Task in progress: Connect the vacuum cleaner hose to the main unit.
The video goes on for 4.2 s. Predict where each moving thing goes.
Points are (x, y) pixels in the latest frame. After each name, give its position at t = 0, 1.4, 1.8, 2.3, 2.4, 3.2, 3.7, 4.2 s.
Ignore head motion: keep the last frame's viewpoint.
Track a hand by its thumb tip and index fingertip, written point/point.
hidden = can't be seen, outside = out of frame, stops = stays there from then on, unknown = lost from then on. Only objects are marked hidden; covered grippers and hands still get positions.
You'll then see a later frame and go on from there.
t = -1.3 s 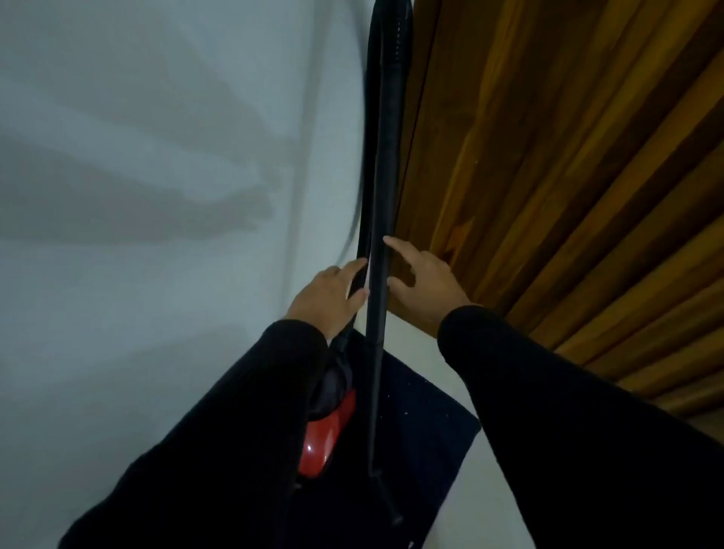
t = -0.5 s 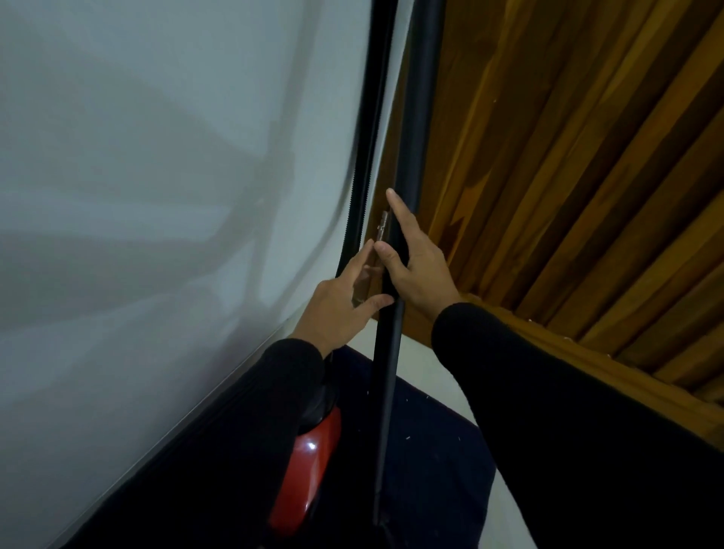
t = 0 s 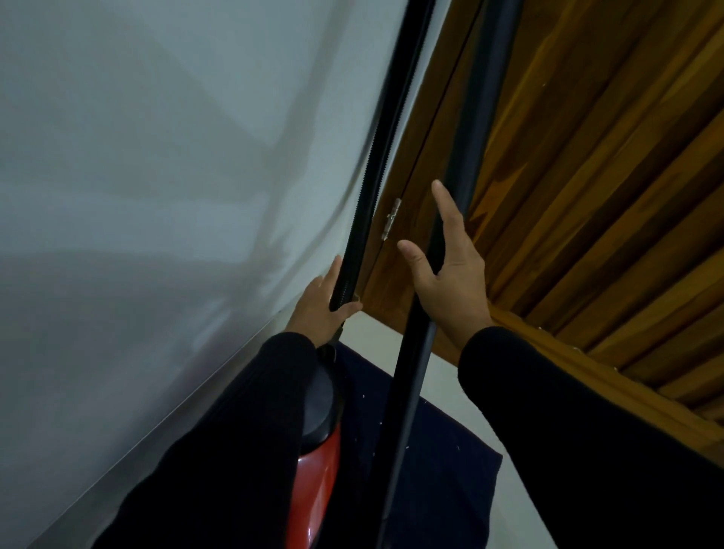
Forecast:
black vacuum wand with floor nozzle: (437, 266) (462, 226) (468, 209) (457, 172) (451, 167) (431, 187) (425, 196) (424, 201)
black ribbed vacuum hose: (369, 192) (391, 153) (415, 138) (448, 119) (444, 114) (412, 130) (404, 140) (394, 164)
left hand: (362, 302)/(337, 255) (397, 217)/(380, 200) (406, 202)/(395, 167) (416, 218)/(409, 172) (418, 220)/(411, 174) (411, 215)/(396, 186) (410, 215)/(392, 195) (382, 265)/(371, 239)
right hand: (401, 239)/(438, 180) (413, 243)/(460, 176) (439, 203)/(469, 145) (409, 166)/(457, 108) (404, 169)/(444, 101) (390, 177)/(403, 119) (383, 181)/(399, 121) (386, 181)/(400, 122)

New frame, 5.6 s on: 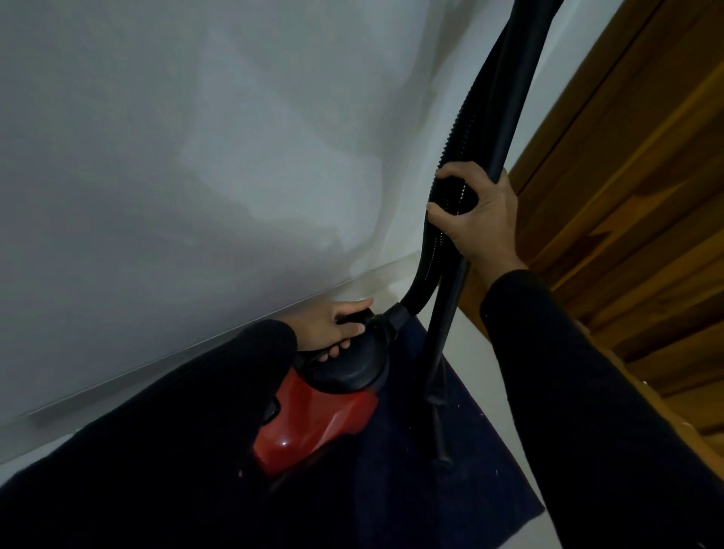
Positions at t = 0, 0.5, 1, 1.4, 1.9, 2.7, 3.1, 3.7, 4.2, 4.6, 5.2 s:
red and black vacuum canister: (322, 394) (348, 332) (510, 422) hidden hidden hidden hidden hidden hidden hidden hidden
black vacuum wand with floor nozzle: (472, 215) (528, 169) (654, 114) hidden hidden hidden hidden hidden hidden hidden hidden
black ribbed vacuum hose: (455, 170) (512, 120) outside hidden hidden hidden hidden hidden hidden hidden hidden
left hand: (362, 325)/(374, 295) (379, 305)/(388, 274) (421, 310)/(414, 265) (597, 531)/(534, 362) unknown
right hand: (428, 204)/(435, 177) (482, 151)/(499, 122) (570, 91)/(596, 33) unknown

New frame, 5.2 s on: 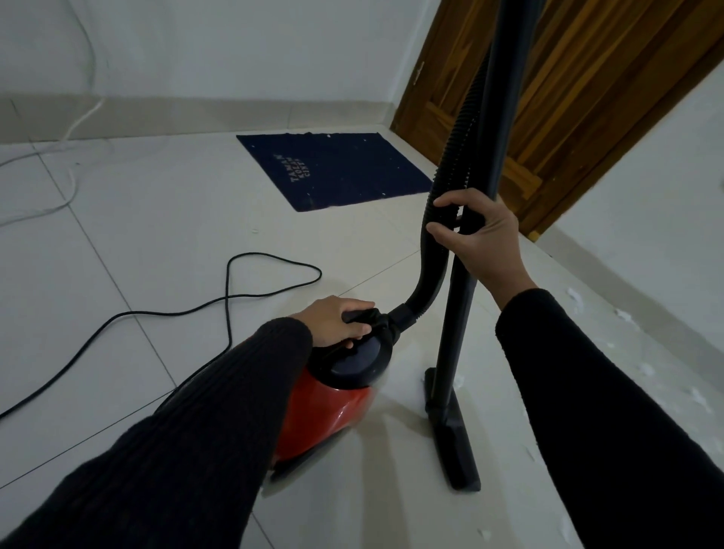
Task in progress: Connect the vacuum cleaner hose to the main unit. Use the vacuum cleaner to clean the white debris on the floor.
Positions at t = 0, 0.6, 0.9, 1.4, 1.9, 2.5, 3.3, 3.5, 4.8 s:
red and black vacuum canister: (331, 394) (296, 391) stops
black vacuum wand with floor nozzle: (471, 238) (444, 237) (446, 240) (446, 245) (445, 243) (452, 211) (458, 158) (459, 196) (428, 386)
black ribbed vacuum hose: (451, 175) (430, 175) (434, 171) (432, 174) (431, 175) (432, 180) (222, 195) stops
left hand: (370, 326)/(375, 302) (259, 412)/(316, 331) (263, 400)/(317, 335) (262, 397)/(320, 343) (265, 396)/(310, 329) (432, 137)/(417, 53) (444, 116)/(471, 61) (450, 126)/(474, 68) (467, 347)/(451, 314)
right hand: (430, 226)/(437, 203) (406, 220)/(410, 199) (409, 219)/(413, 196) (409, 223)/(412, 201) (408, 220)/(411, 200) (411, 213)/(421, 165) (446, 210)/(477, 182) (482, 220)/(468, 223) (477, 365)/(462, 404)

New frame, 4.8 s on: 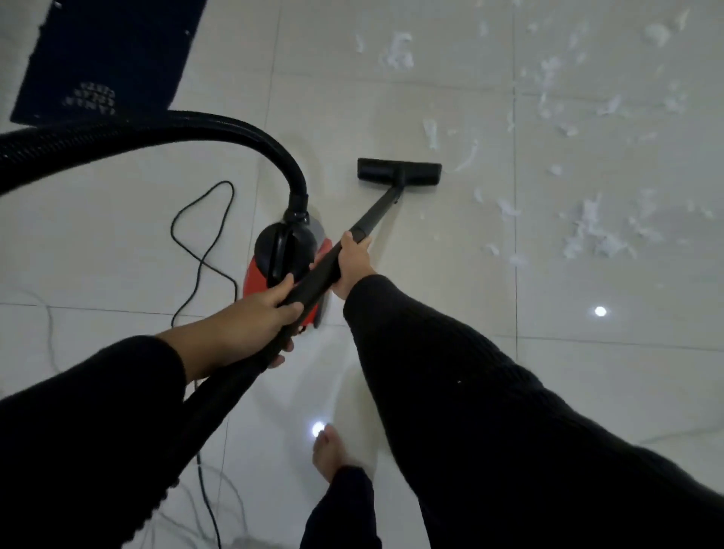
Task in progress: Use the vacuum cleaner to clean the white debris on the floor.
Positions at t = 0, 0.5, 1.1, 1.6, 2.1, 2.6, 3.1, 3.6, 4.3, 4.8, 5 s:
black vacuum wand with floor nozzle: (320, 278) (347, 374) (379, 436) (397, 441) (405, 396) (401, 315) (378, 259) (374, 191) (352, 130) (359, 80) (365, 49)
left hand: (303, 302)/(300, 267) (335, 428)/(335, 373) (379, 496)/(363, 438) (407, 507)/(397, 445) (420, 435)/(404, 390) (410, 340)/(395, 304) (395, 271)/(378, 237) (390, 190)/(375, 165) (360, 133)/(348, 110) (369, 74)/(357, 55) (376, 38)/(364, 21)
right hand: (340, 233)/(354, 240) (366, 321)/(380, 314) (389, 386)/(397, 375) (400, 386)/(406, 370) (404, 347)/(407, 337) (399, 274)/(403, 269) (371, 221)/(389, 215) (366, 157)/(384, 157) (350, 104)/(364, 106) (354, 61)/(366, 63) (359, 31)/(373, 35)

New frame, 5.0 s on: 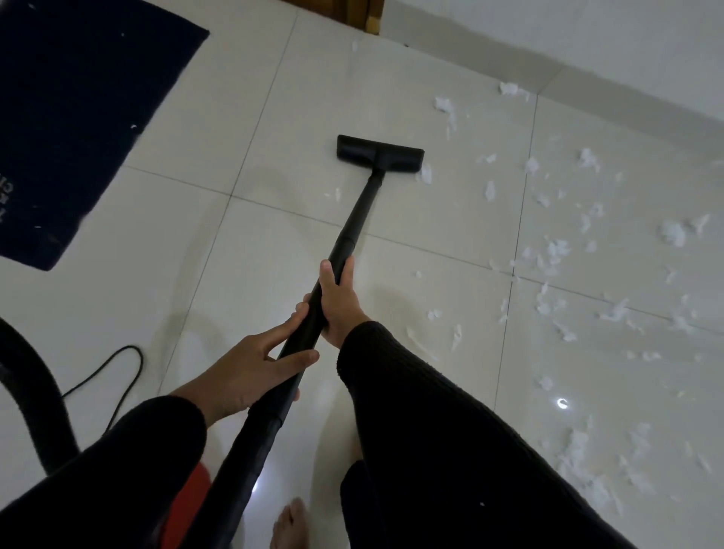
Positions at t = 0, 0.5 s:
black vacuum wand with floor nozzle: (317, 310) (320, 213)
left hand: (320, 349)/(314, 296) (327, 228)/(319, 188)
right hand: (319, 263)/(343, 252) (322, 176)/(338, 172)

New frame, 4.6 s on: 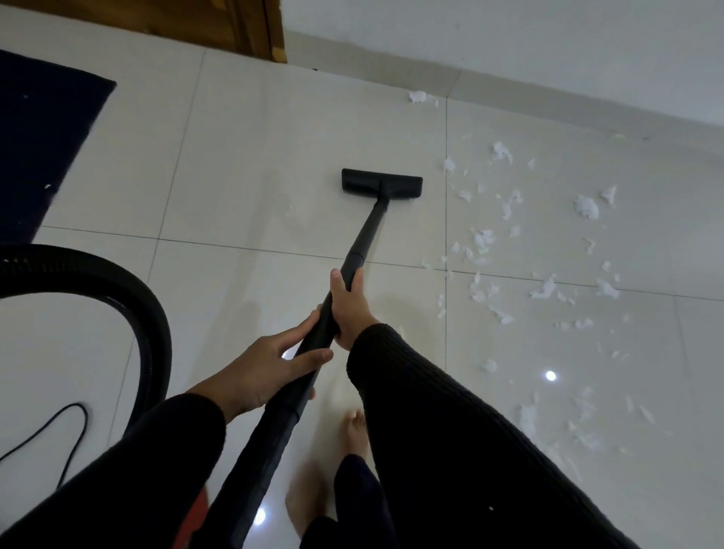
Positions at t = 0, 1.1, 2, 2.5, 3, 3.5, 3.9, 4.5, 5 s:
black vacuum wand with floor nozzle: (326, 320) (327, 446) outside outside outside outside outside outside outside
left hand: (335, 347)/(329, 303) (341, 518)/(334, 447) outside outside outside outside outside outside outside
right hand: (329, 271)/(348, 267) (328, 376)/(357, 359) outside/(349, 509) outside outside outside outside outside outside

